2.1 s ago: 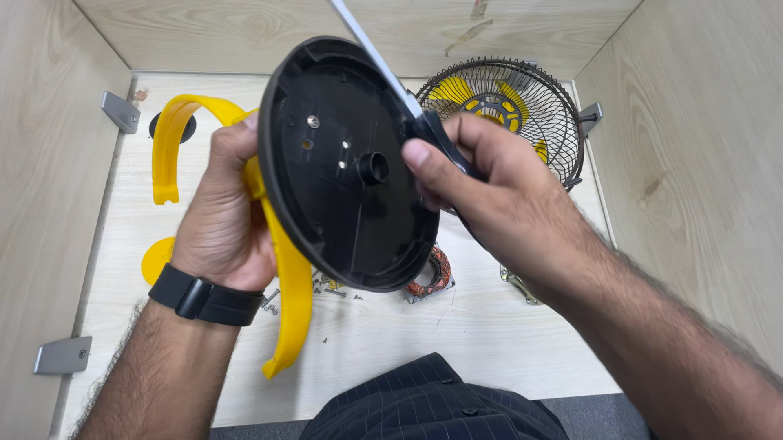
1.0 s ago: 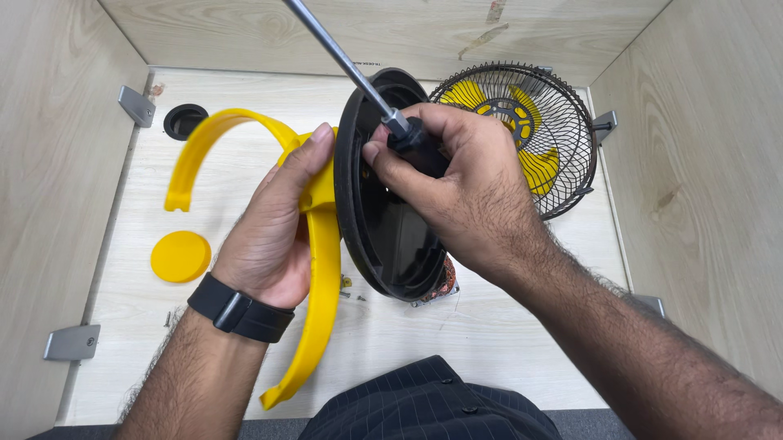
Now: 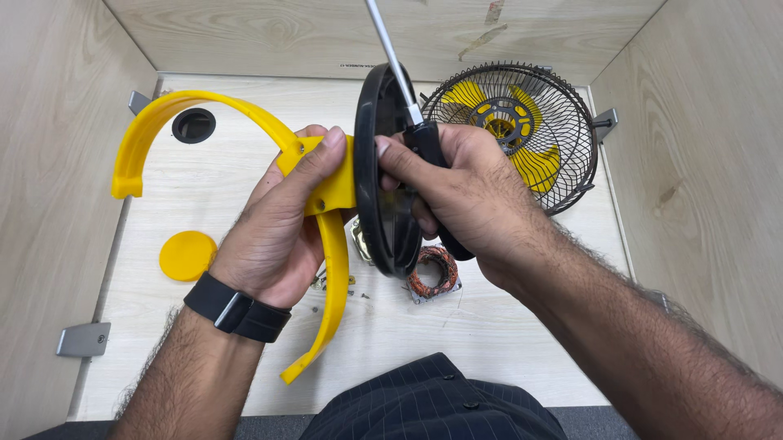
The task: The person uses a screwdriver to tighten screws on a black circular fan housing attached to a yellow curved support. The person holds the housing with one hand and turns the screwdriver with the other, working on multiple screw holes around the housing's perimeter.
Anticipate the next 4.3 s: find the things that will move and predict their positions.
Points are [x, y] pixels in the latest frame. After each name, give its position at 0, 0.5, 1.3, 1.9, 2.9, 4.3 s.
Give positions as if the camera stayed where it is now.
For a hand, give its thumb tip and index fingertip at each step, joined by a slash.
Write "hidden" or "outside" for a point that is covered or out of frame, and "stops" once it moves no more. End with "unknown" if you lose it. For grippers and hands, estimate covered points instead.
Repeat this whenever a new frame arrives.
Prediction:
black round fan base with yellow curved support: [366, 174] [353, 171] [334, 147] [341, 158] [338, 159] [355, 144]
black-handled screwdriver: [421, 132] [398, 130] [497, 188] [485, 194] [483, 194] [510, 200]
left hand: [329, 136]/[349, 143] [314, 131]/[353, 138] [300, 124]/[302, 94] [317, 142]/[300, 111] [298, 143]/[296, 112] [348, 166]/[316, 111]
right hand: [377, 143]/[384, 181] [370, 152]/[376, 158] [510, 217]/[508, 184] [497, 222]/[500, 189] [487, 219]/[490, 188] [517, 234]/[525, 185]

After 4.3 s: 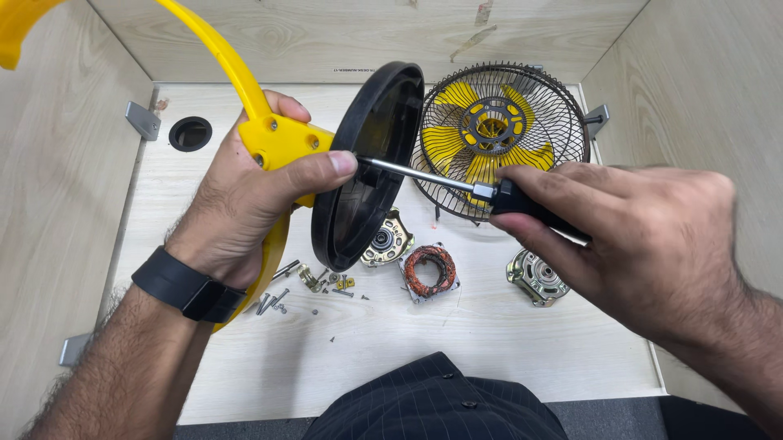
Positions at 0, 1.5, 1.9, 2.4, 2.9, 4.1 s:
black round fan base with yellow curved support: [347, 147] [347, 173] [348, 184] [341, 192] [342, 194] [334, 184]
black-handled screwdriver: [502, 197] [508, 224] [489, 241] [491, 254] [494, 238] [480, 239]
left hand: [341, 169]/[309, 116] [335, 203]/[300, 141] [341, 211]/[303, 152] [332, 219]/[296, 163] [334, 219]/[298, 167] [329, 207]/[295, 159]
right hand: [509, 230]/[516, 181] [524, 254]/[533, 210] [512, 263]/[527, 286] [527, 243]/[518, 280] [510, 264]/[513, 221] [503, 269]/[510, 226]

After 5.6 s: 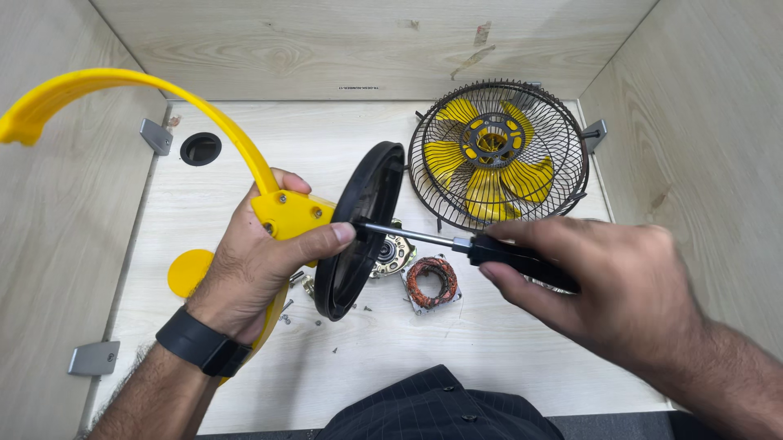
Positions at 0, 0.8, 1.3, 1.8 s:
black round fan base with yellow curved support: [347, 214] [354, 201] [348, 207] [327, 201]
black-handled screwdriver: [481, 249] [496, 256] [492, 245] [477, 247]
left hand: [342, 234]/[309, 190] [349, 228]/[315, 173] [343, 232]/[309, 180] [322, 223]/[289, 176]
right hand: [491, 274]/[502, 235] [526, 237]/[501, 283] [488, 270]/[505, 226] [558, 225]/[504, 266]

